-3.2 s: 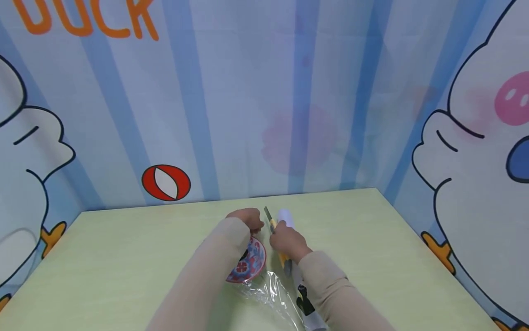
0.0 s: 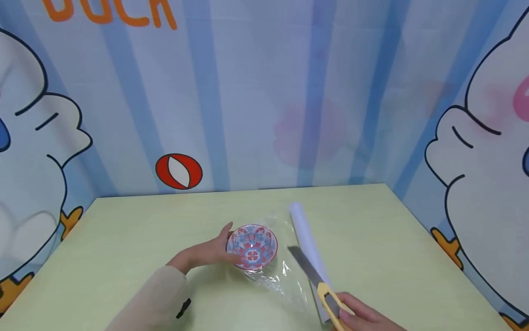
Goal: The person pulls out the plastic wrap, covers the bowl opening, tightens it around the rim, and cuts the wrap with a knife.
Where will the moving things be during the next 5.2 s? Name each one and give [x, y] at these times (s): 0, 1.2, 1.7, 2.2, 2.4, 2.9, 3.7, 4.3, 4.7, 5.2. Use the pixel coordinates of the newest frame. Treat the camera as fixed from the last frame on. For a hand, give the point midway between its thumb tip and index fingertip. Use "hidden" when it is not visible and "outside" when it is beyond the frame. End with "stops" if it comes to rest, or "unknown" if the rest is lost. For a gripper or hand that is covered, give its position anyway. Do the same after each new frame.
yellow utility knife: hidden [289, 282] [297, 282] [300, 284] [295, 275] [300, 278] [307, 278] [354, 243] [363, 248] [368, 252]

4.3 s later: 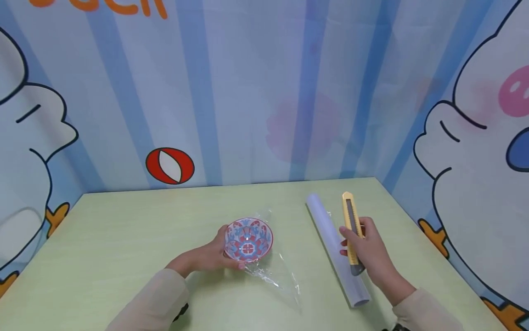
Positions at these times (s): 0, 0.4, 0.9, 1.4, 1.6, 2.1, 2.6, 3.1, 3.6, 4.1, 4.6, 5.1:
yellow utility knife: [353, 232] [358, 238] [362, 243] [359, 242] [364, 245] stops
sheet of clear plastic wrap: [264, 257] [264, 256] [264, 256] [264, 257] [264, 257] [263, 258] [262, 258] [262, 260] [262, 260] [262, 260] [263, 259] [255, 252]
right hand: [337, 221] [347, 229] [354, 237] [352, 228] [344, 216] [297, 204] [264, 208] [261, 218] [262, 224] [267, 232] [278, 237] [264, 256]

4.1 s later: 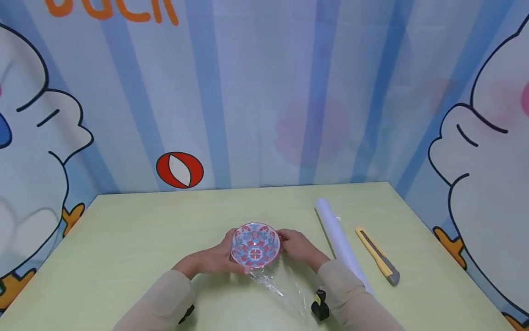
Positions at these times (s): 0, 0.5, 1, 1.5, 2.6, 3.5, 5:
sheet of clear plastic wrap: [269, 265] [271, 264] [262, 257] [262, 256] [258, 248] stops
right hand: [275, 236] [285, 241] [272, 261] [274, 256] [272, 262] [273, 255] [274, 240]

